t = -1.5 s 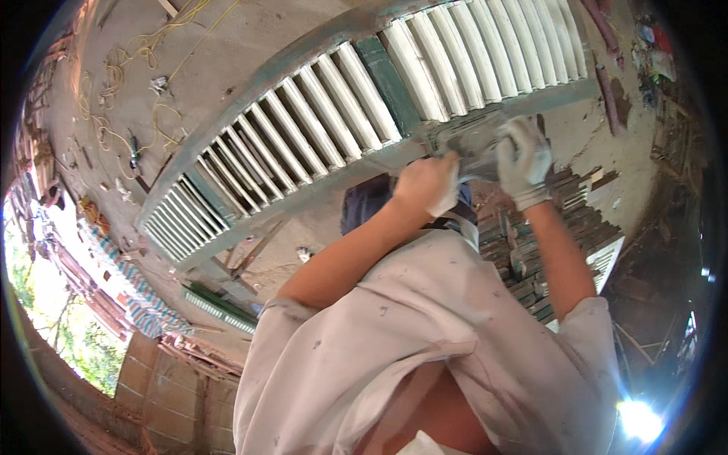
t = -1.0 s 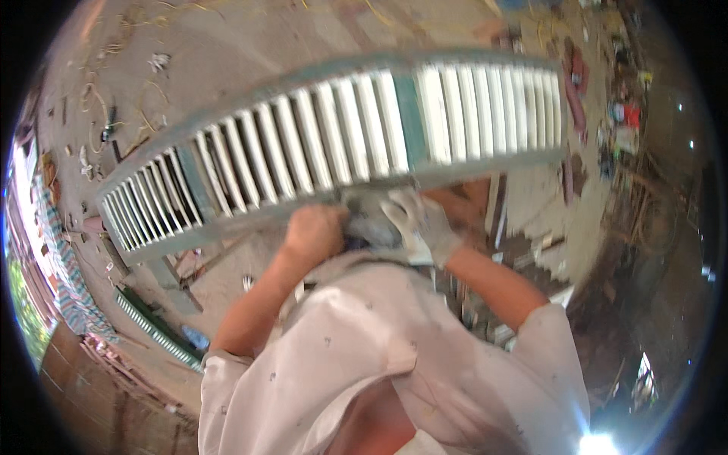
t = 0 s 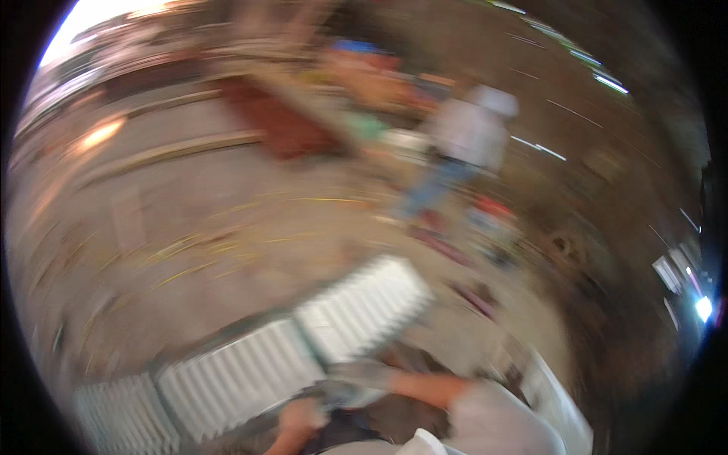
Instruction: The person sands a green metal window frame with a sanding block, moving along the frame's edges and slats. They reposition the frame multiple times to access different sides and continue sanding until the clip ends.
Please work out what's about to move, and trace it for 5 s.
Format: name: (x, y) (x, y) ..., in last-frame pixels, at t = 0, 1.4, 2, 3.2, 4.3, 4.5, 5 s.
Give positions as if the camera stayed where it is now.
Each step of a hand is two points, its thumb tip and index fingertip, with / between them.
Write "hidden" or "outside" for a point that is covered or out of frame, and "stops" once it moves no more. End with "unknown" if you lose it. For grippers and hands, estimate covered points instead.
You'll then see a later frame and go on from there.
gray handheld power sander: (333, 394) (390, 346) (386, 342) (377, 362) outside outside outside
left hand: (325, 421)/(317, 418) (385, 368)/(376, 370) (376, 367)/(369, 363) (367, 388)/(364, 385) outside outside outside
right hand: (349, 406)/(337, 389) (392, 323)/(393, 317) (397, 327)/(402, 327) (386, 364)/(378, 345) outside/(231, 446) outside outside

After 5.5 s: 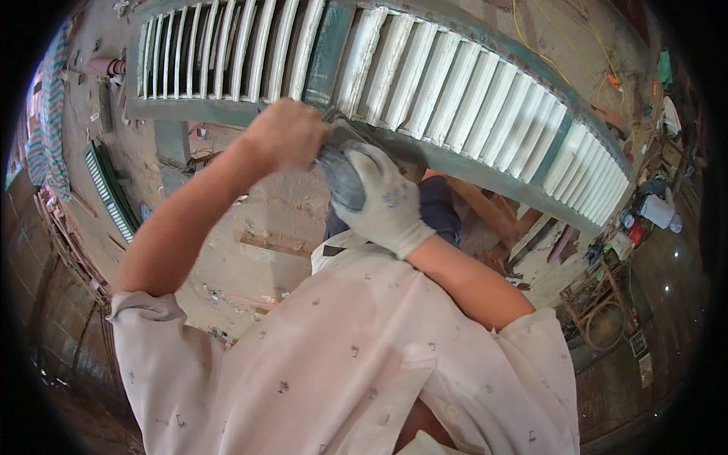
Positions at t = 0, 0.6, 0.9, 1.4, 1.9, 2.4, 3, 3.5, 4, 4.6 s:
gray handheld power sander: (340, 163) (346, 160) (405, 174) (495, 204) (455, 191) (420, 164) (524, 203) (356, 174) (524, 222) (348, 173)
left hand: (305, 144)/(304, 144) (306, 162)/(308, 156) (361, 176)/(362, 171) (467, 200)/(463, 203) (425, 189)/(421, 189) (380, 158)/(376, 152) (491, 187)/(486, 181) (334, 172)/(333, 164) (505, 210)/(499, 208) (315, 173)/(325, 160)
right hand: (340, 201)/(351, 155) (354, 192)/(356, 147) (408, 208)/(418, 167) (495, 233)/(511, 199) (462, 220)/(475, 179) (415, 191)/(426, 153) (492, 199)/(502, 169) (374, 199)/(372, 165) (519, 232)/(531, 206) (360, 199)/(363, 171)

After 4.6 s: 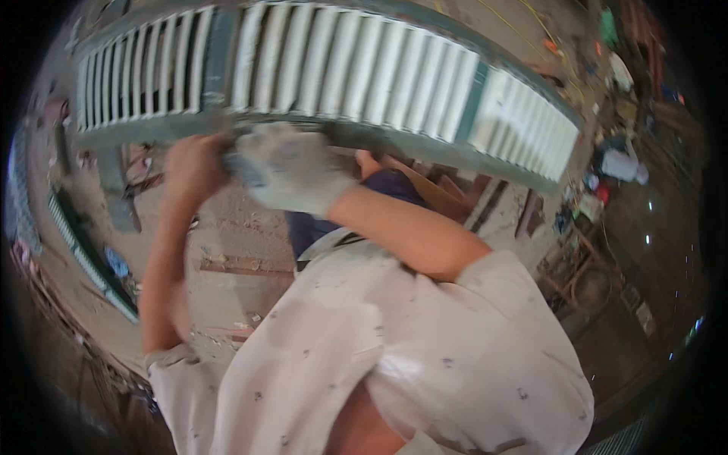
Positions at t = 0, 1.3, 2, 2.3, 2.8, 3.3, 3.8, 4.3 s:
gray handheld power sander: (246, 156) (409, 160) (510, 190) (501, 184) (485, 115) (194, 139) (139, 142) (133, 134)
left hand: (218, 163)/(227, 148) (388, 160)/(388, 147) (484, 200)/(485, 180) (463, 199)/(459, 181) (454, 161)/(439, 144) (318, 135)/(287, 126) (190, 159)/(185, 154) (120, 123)/(112, 133)
right hand: (257, 179)/(256, 150) (420, 185)/(428, 156) (506, 207)/(535, 184) (506, 203)/(526, 179) (507, 130)/(524, 87) (217, 162)/(186, 96) (157, 156)/(133, 114) (170, 148)/(170, 119)

